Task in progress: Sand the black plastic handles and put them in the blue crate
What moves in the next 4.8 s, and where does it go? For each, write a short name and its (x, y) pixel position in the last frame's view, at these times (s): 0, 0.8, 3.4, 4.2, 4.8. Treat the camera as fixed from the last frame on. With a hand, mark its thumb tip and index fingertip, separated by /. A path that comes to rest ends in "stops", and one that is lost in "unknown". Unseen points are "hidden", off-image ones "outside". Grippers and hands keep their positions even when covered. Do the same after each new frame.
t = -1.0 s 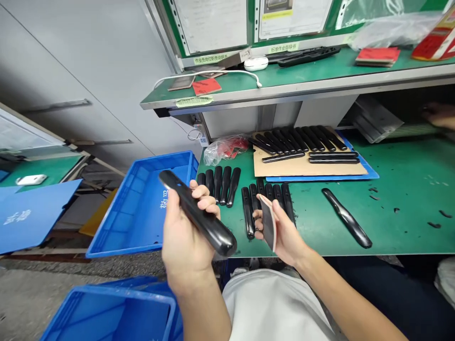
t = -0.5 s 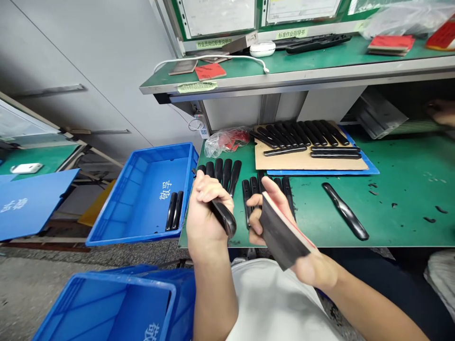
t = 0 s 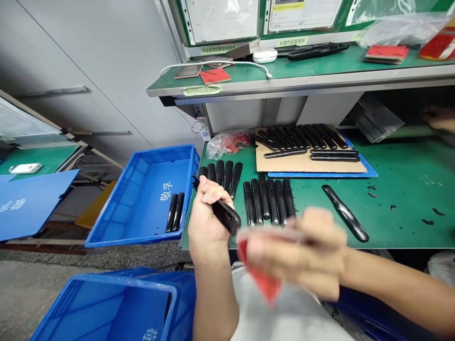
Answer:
red and grey sanding pad: (264, 263) (312, 234) hidden (292, 171) (283, 214)
black plastic handle: (219, 207) hidden (233, 228) (242, 237) (220, 220)
right hand: (246, 277)/(236, 271) (320, 255)/(308, 234) (241, 259)/(220, 244) (308, 201)/(284, 167) (311, 208)/(261, 199)

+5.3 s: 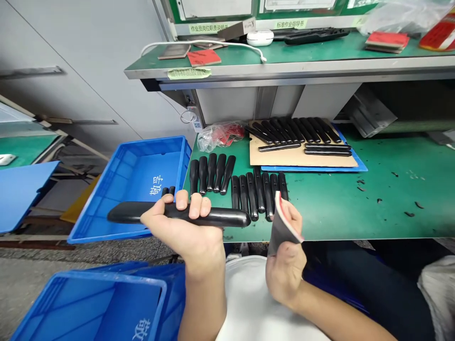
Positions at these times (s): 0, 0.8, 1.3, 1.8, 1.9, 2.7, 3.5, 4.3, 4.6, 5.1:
red and grey sanding pad: (282, 225) (284, 227) (245, 245) (276, 199) (275, 206) (225, 307) (338, 218) (427, 220) (338, 201) (317, 186)
black plastic handle: (179, 214) (184, 222) (198, 220) (192, 230) (195, 229) (200, 216) (220, 168) (210, 169) stops
black plastic handle: (328, 153) (328, 153) (328, 153) (328, 153) (328, 153) (328, 153) (328, 153) (331, 166) (301, 191) (233, 205)
left hand: (169, 200)/(170, 202) (163, 205)/(162, 209) (177, 203)/(176, 208) (153, 196)/(166, 184) (160, 194)/(173, 180) (179, 189)/(186, 185) (247, 150)/(242, 147) (329, 165)/(329, 158) (297, 175)/(301, 180) (221, 180)/(223, 179)
right hand: (289, 247)/(279, 209) (297, 244)/(277, 213) (250, 232)/(242, 220) (275, 209)/(268, 183) (278, 214)/(267, 189) (255, 278)/(243, 247) (376, 236)/(397, 216) (446, 213)/(444, 208) (348, 201)/(328, 196) unknown

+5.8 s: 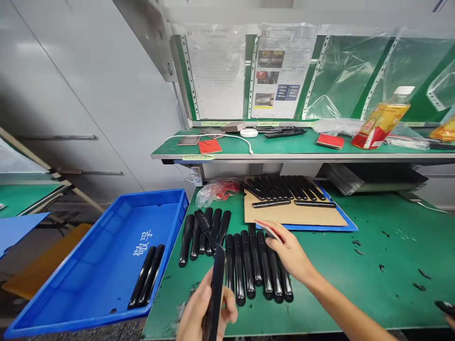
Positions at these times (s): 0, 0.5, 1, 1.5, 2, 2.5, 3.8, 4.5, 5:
red and grey sanding pad: (269, 231) (269, 265) (222, 297) (264, 288) hidden hidden outside (287, 261) (282, 303)
black plastic handle: (215, 298) (225, 295) (220, 310) (182, 254) (201, 268) (199, 274) (206, 268) (231, 305) (241, 323)
left hand: (212, 286)/(223, 265) (234, 270)/(223, 249) (223, 264)/(223, 250) (180, 239)/(184, 239) (197, 246)/(189, 262) (194, 250)/(183, 271) (205, 240)/(218, 227) (240, 289)/(238, 270) (247, 327)/(249, 322)
right hand: (269, 236)/(256, 220) (277, 280)/(263, 248) outside (277, 280)/(251, 264) unknown

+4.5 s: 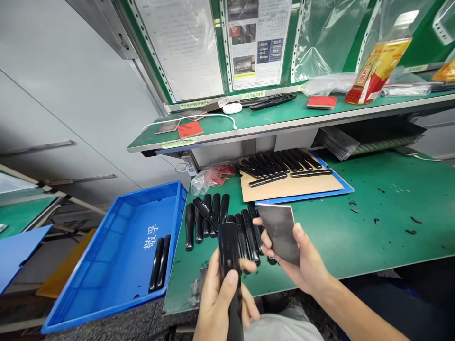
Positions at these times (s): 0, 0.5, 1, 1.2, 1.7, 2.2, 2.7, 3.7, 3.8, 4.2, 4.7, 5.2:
red and grey sanding pad: (279, 232) (272, 272) (265, 336) (250, 330) (298, 292) (364, 300) (435, 292) (282, 217) (283, 229) (258, 266) (231, 214) (268, 240)
black plastic handle: (230, 279) (244, 292) (229, 272) (226, 258) (234, 253) (300, 229) (294, 232) stops
black plastic handle: hidden hidden hidden hidden hidden (355, 235) (365, 232) (254, 282) (232, 292) (224, 299) (222, 297) (221, 294)
left hand: (234, 264)/(233, 247) (247, 295)/(248, 291) (219, 234)/(221, 225) (223, 233)/(222, 225) (236, 227)/(232, 224) (305, 220)/(298, 210) (358, 242)/(338, 221) unknown
right hand: (293, 221)/(262, 219) (261, 300)/(249, 248) (259, 323)/(250, 293) (272, 338)/(246, 321) (300, 320)/(287, 291) (354, 216)/(337, 212) outside/(431, 207) (294, 232)/(276, 215) (290, 226)/(272, 217) (264, 291)/(246, 263) (237, 262)/(222, 255) (272, 246)/(257, 222)

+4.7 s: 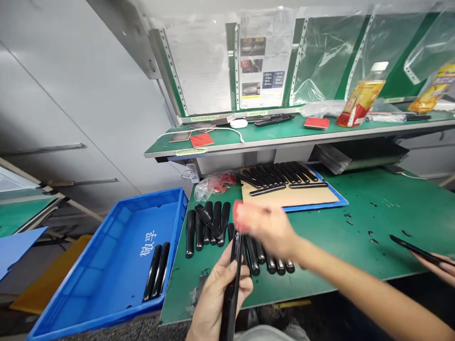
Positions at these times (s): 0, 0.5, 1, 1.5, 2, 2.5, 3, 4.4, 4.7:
red and grey sanding pad: (240, 216) (273, 241) (274, 244) (309, 238) (290, 218) (272, 256) outside hidden hidden
black plastic handle: (240, 279) (239, 276) (248, 283) (249, 235) (234, 252) (237, 240) (224, 240) (222, 248) (218, 255)
right hand: (246, 258)/(233, 253) (277, 245)/(262, 226) (264, 249)/(257, 233) (290, 233)/(298, 215) (285, 220)/(277, 207) (289, 279)/(267, 241) outside/(221, 322) unknown

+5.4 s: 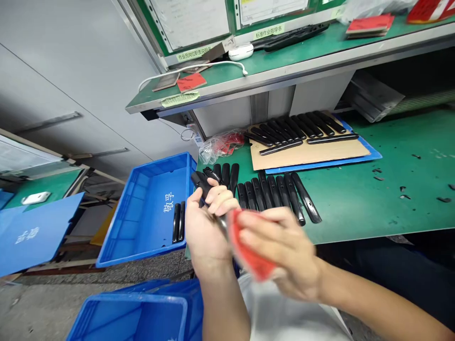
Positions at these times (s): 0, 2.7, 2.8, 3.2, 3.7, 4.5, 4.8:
red and grey sanding pad: (249, 246) (443, 246) (427, 224) outside outside outside outside
black plastic handle: (215, 210) (346, 202) (348, 197) (431, 185) (348, 183) (326, 201) (326, 201)
black plastic handle: (333, 138) (333, 138) (333, 138) (333, 138) (333, 138) (329, 141) (347, 173)
left hand: (205, 189)/(205, 184) (342, 175)/(347, 194) (348, 173)/(354, 192) (441, 151)/(419, 171) (359, 173)/(333, 165) (355, 140)/(350, 133) (362, 169)/(368, 166)
right hand: (270, 322)/(232, 283) (416, 223)/(451, 200) (420, 222)/outside outside outside outside outside

